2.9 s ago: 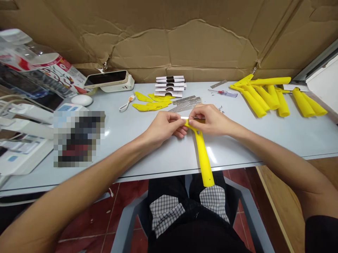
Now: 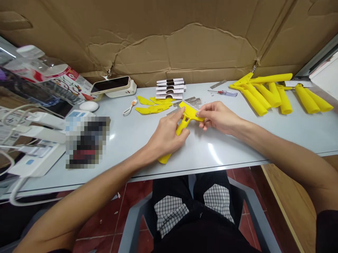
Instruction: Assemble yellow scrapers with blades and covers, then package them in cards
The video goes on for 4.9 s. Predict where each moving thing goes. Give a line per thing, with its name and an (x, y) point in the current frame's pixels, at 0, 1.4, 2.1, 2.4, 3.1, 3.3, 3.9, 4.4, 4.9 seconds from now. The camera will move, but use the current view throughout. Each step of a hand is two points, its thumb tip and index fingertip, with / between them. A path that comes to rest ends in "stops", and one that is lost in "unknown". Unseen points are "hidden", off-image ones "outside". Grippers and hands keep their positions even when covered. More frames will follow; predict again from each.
yellow scraper with blade: (182, 126) (168, 136) (171, 135) (171, 136) (171, 135) (171, 136) stops
left hand: (186, 129)/(190, 113) (188, 125)/(176, 126) (192, 127)/(177, 129) (193, 128)/(178, 128) (193, 130)/(179, 126) (192, 132)/(179, 128) (194, 133)/(185, 128) stops
right hand: (194, 114)/(198, 116) (224, 107)/(222, 109) (229, 112)/(225, 114) (227, 112)/(224, 114) (224, 112)/(226, 114) (217, 109)/(218, 111) (193, 118)/(195, 118) (190, 118)/(194, 118) (190, 118)/(193, 114)

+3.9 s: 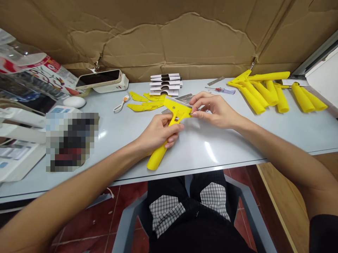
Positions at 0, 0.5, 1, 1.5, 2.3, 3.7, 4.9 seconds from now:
small clear screwdriver with red collar: (223, 90) (223, 90) (223, 90) (223, 90) (228, 90) (205, 103) (203, 102)
left hand: (190, 133)/(181, 127) (191, 132)/(181, 127) (191, 133)/(181, 127) (188, 131)/(178, 126) (186, 128)/(170, 126) (181, 124)/(170, 122) (179, 125)/(170, 122)
right hand: (190, 117)/(191, 116) (186, 117)/(190, 116) (186, 116)/(190, 112) (188, 105)/(196, 101) (229, 93)/(226, 91) (205, 106)/(200, 105) (204, 104)/(198, 103)

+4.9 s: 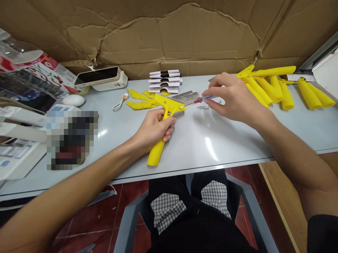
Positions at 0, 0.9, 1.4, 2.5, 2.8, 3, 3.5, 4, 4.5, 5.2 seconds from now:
right hand: (204, 101)/(199, 100) (201, 104)/(195, 104) (203, 107)/(199, 102) (202, 102)/(209, 103) (208, 105)/(208, 100) (203, 102)/(207, 100) (203, 104)/(208, 103) (203, 102)/(207, 102) (207, 104)/(205, 100) (204, 103)/(206, 99)

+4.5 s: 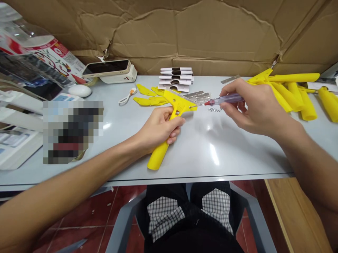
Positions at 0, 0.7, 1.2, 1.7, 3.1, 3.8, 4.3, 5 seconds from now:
small clear screwdriver with red collar: (219, 100) (219, 103) (219, 104) (219, 103) (219, 105) (220, 116) (245, 96) (245, 96)
left hand: (188, 125)/(179, 121) (187, 125)/(180, 122) (188, 125)/(179, 122) (187, 125)/(179, 122) (188, 126)/(182, 121) (188, 125)/(182, 123) (193, 125)/(179, 123) (181, 105)/(183, 118)
right hand: (223, 107)/(222, 101) (219, 105)/(221, 101) (218, 108)/(221, 103) (218, 106)/(217, 101) (221, 110)/(216, 104) (218, 119)/(206, 115) (246, 100)/(242, 99) (248, 98)/(246, 96)

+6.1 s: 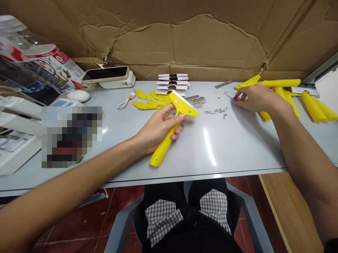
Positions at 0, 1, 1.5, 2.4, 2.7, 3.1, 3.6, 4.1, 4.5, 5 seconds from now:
yellow scraper with blade: (170, 132) (171, 136) (171, 136) (175, 137) (174, 138) (175, 138) (173, 137) (174, 137) (169, 132) (171, 127)
left hand: (187, 117)/(185, 111) (193, 122)/(192, 117) (190, 121)/(192, 117) (197, 124)/(190, 115) (197, 124)/(193, 116) (198, 124)/(193, 117) (195, 120)/(195, 114) (196, 123)/(196, 115) (189, 118)/(186, 121) (183, 128)/(181, 102)
right hand: (236, 103)/(237, 101) (222, 95)/(214, 99) (224, 100)/(218, 100) (193, 116)/(199, 112) (194, 116)/(198, 114) (198, 116)/(198, 113) (193, 114)/(198, 111) (190, 120)/(198, 115) (200, 109)/(205, 108) (232, 87)/(234, 89)

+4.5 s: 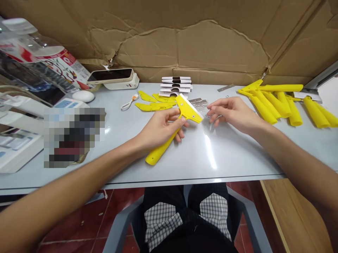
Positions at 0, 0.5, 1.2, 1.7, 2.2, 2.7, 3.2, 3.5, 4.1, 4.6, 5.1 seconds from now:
yellow scraper with blade: (171, 135) (173, 130) (176, 121) (176, 124) (170, 134) (177, 139) (179, 143) (178, 144) (179, 145) (178, 144) (175, 137)
left hand: (192, 121)/(189, 124) (185, 131)/(184, 105) (179, 121)/(187, 115) (182, 127)/(191, 120) (189, 117)/(182, 107) (195, 124)/(188, 118) (200, 126)/(189, 121) (202, 129)/(190, 123) (205, 131)/(193, 123) (199, 127)/(190, 121) (191, 122)/(186, 115)
right hand: (203, 112)/(207, 112) (234, 91)/(237, 94) (234, 92)/(234, 97) (231, 94)/(235, 98) (232, 109)/(230, 111) (225, 108)/(224, 110) (199, 119)/(200, 123) (199, 119)/(199, 123) (199, 119)/(202, 122) (194, 117)/(203, 120) (238, 107)/(237, 102)

